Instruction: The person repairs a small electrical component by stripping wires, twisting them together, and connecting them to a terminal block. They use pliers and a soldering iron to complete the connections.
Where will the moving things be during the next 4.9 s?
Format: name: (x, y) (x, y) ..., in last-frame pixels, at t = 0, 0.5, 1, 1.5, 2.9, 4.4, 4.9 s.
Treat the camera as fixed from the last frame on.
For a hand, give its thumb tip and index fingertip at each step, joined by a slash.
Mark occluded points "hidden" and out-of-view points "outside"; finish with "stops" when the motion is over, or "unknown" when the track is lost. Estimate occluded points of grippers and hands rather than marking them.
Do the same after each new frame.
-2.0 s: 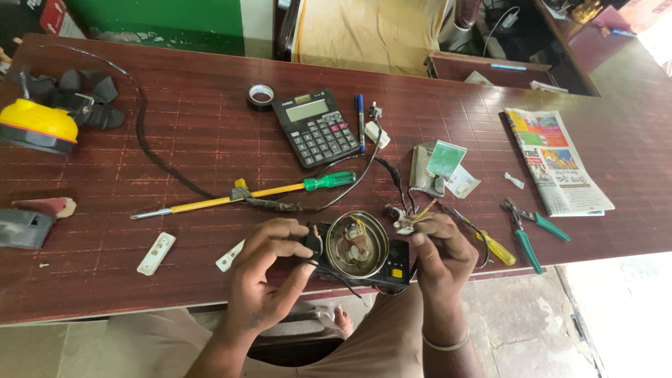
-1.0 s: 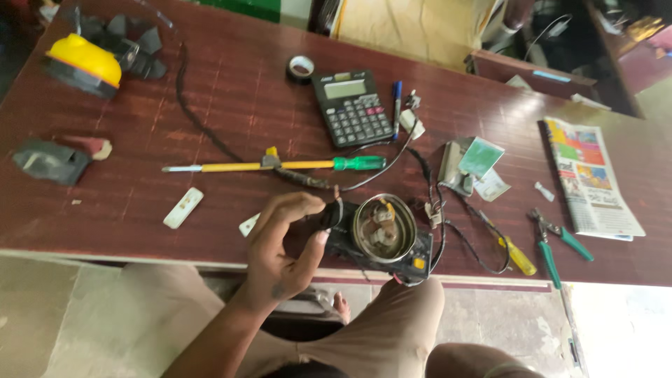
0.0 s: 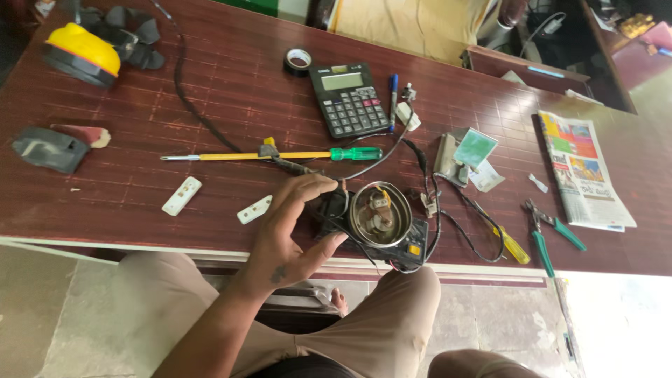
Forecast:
small switch with short yellow and white wires: hidden hidden (428, 274) (353, 214) (439, 251) (423, 224) (435, 228)
short black wire with stripped copper ends: (337, 218) (345, 219) (342, 218) (293, 218) (333, 231) stops
left hand: (344, 238)/(334, 184) (352, 240)/(339, 180) (336, 233)/(336, 204) (311, 217)/(308, 220) (353, 311)/(353, 301) (316, 279)/(318, 269) (323, 271)/(323, 261)
right hand: (513, 301)/(512, 296) (504, 312)/(505, 304) (442, 286)/(449, 278) (372, 220)/(375, 211) (432, 267)/(450, 264) (437, 231)/(439, 224) (448, 235)/(452, 231)

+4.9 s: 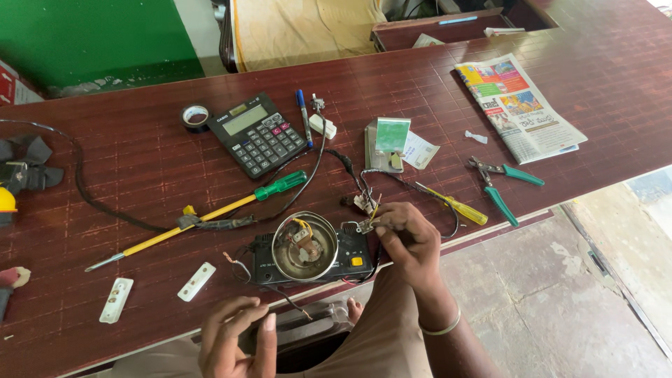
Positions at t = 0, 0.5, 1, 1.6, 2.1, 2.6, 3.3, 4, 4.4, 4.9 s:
small switch with short yellow and white wires: (364, 226) (352, 230) (354, 236) (353, 236) (352, 234) (349, 236) (350, 243) stops
left hand: (269, 317)/(262, 309) (254, 299)/(241, 295) (252, 304)/(245, 300) (259, 302)/(254, 296) (260, 301)/(254, 295) (259, 301)/(254, 295) (259, 300)/(254, 295) (260, 302)/(253, 297) (259, 303)/(253, 300) (286, 318)/(284, 306)
right hand: (381, 227)/(381, 222) (369, 245)/(369, 233) (373, 242)/(369, 234) (371, 240)/(368, 232) (368, 246)/(364, 234) (364, 249)/(362, 240) (365, 256)/(364, 244) (367, 266)/(355, 246) (359, 258)/(353, 235) (362, 259)/(354, 238)

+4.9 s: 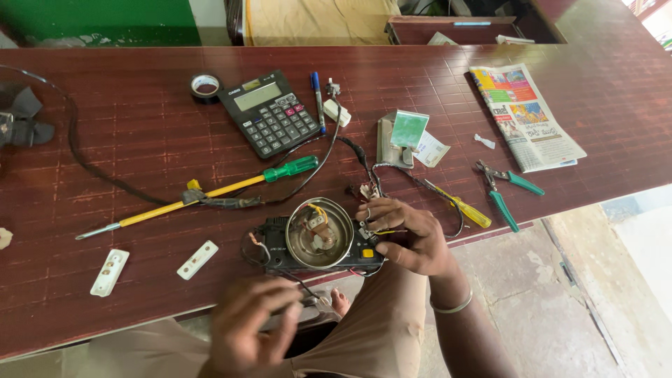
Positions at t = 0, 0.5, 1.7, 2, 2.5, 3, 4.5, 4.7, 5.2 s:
small switch with short yellow and white wires: (368, 233) (372, 230) (371, 228) (371, 229) (371, 227) (378, 224) (378, 228) (383, 228) (399, 215)
left hand: (299, 301)/(298, 288) (389, 318)/(366, 234) (397, 321)/(360, 236) (395, 322)/(358, 237) (396, 322)/(359, 236) (396, 322)/(357, 235) (395, 319)/(360, 234) (396, 318)/(365, 236) (347, 339)/(346, 312)
right hand: (379, 250)/(374, 228) (383, 249)/(379, 226) (374, 246)/(380, 223) (379, 251)/(380, 222) (378, 247)/(381, 221) (384, 245)/(388, 222) (383, 251)/(386, 224) (389, 241)/(394, 222) (401, 228)/(405, 212)

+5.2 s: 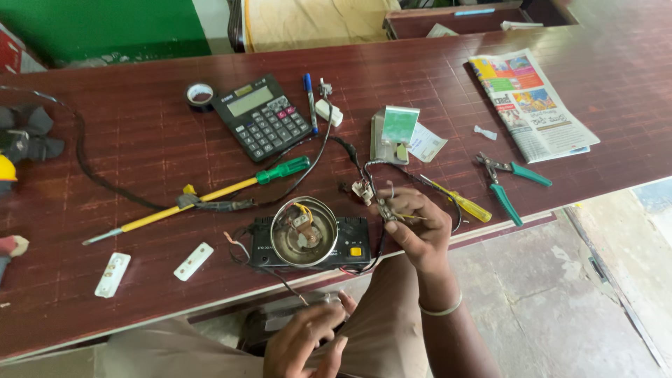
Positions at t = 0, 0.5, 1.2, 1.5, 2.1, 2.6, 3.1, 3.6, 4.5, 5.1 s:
small switch with short yellow and white wires: (386, 211) (370, 344) (345, 351) (347, 345) (354, 344) (349, 338) (331, 325) (324, 323) (318, 326) (319, 331)
left hand: (343, 338)/(339, 310) (366, 367)/(359, 324) (337, 362)/(337, 331) (336, 355)/(336, 327) (340, 345)/(348, 333) (339, 338)/(347, 325) (329, 336)/(323, 319) (324, 339)/(309, 325) (317, 342)/(310, 316) (317, 349)/(311, 326)
right hand: (389, 224)/(393, 208) (385, 359)/(393, 343) outside/(353, 318) outside/(371, 303) (377, 334)/(366, 332) (368, 341)/(362, 340) (344, 348)/(345, 338) (348, 343)/(355, 319) (346, 346)/(353, 328) (328, 340)/(332, 309)

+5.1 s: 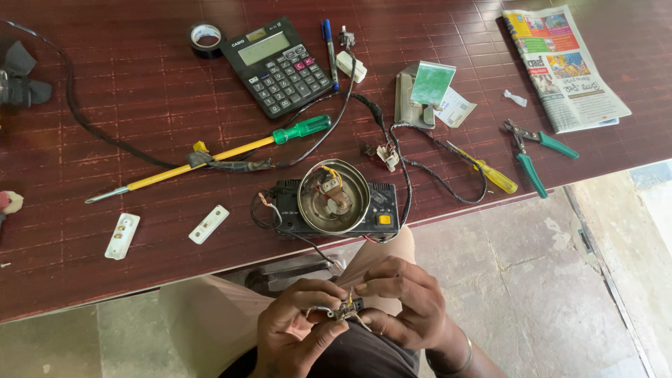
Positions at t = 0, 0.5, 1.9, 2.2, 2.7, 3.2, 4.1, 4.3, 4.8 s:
small switch with short yellow and white wires: (348, 309) (342, 308) (334, 308) (334, 309) (342, 332) (340, 334) (331, 334) stops
left hand: (342, 324)/(337, 302) (340, 329)/(329, 308) (329, 322)/(318, 305) (326, 320)/(320, 297) (334, 338)/(339, 320) (331, 341)/(336, 326) (318, 339)/(328, 315) (319, 333)/(333, 312) (318, 332)/(338, 324)
right hand: (359, 320)/(363, 288) (357, 315)/(360, 287) (346, 320)/(354, 293) (349, 327)/(357, 300) (357, 366)/(335, 298) (354, 372)/(336, 303) (335, 369)/(318, 318) (333, 363)/(320, 310) (332, 363)/(315, 310)

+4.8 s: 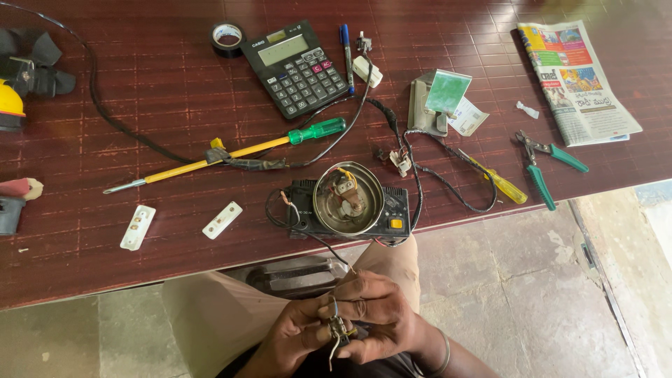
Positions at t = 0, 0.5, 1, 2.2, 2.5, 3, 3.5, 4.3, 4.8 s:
left hand: (325, 332)/(345, 324) (324, 330)/(343, 320) (322, 328)/(341, 322) (317, 324)/(341, 311) (315, 325)/(339, 312) (316, 325)/(337, 316) (314, 322)/(338, 311) stops
right hand: (340, 362)/(325, 309) (339, 368)/(324, 308) (336, 364)/(322, 306) (328, 360)/(318, 305) (328, 358)/(317, 304) (331, 357)/(318, 305) (326, 362)/(318, 303) (328, 358)/(317, 303) (326, 354)/(317, 301)

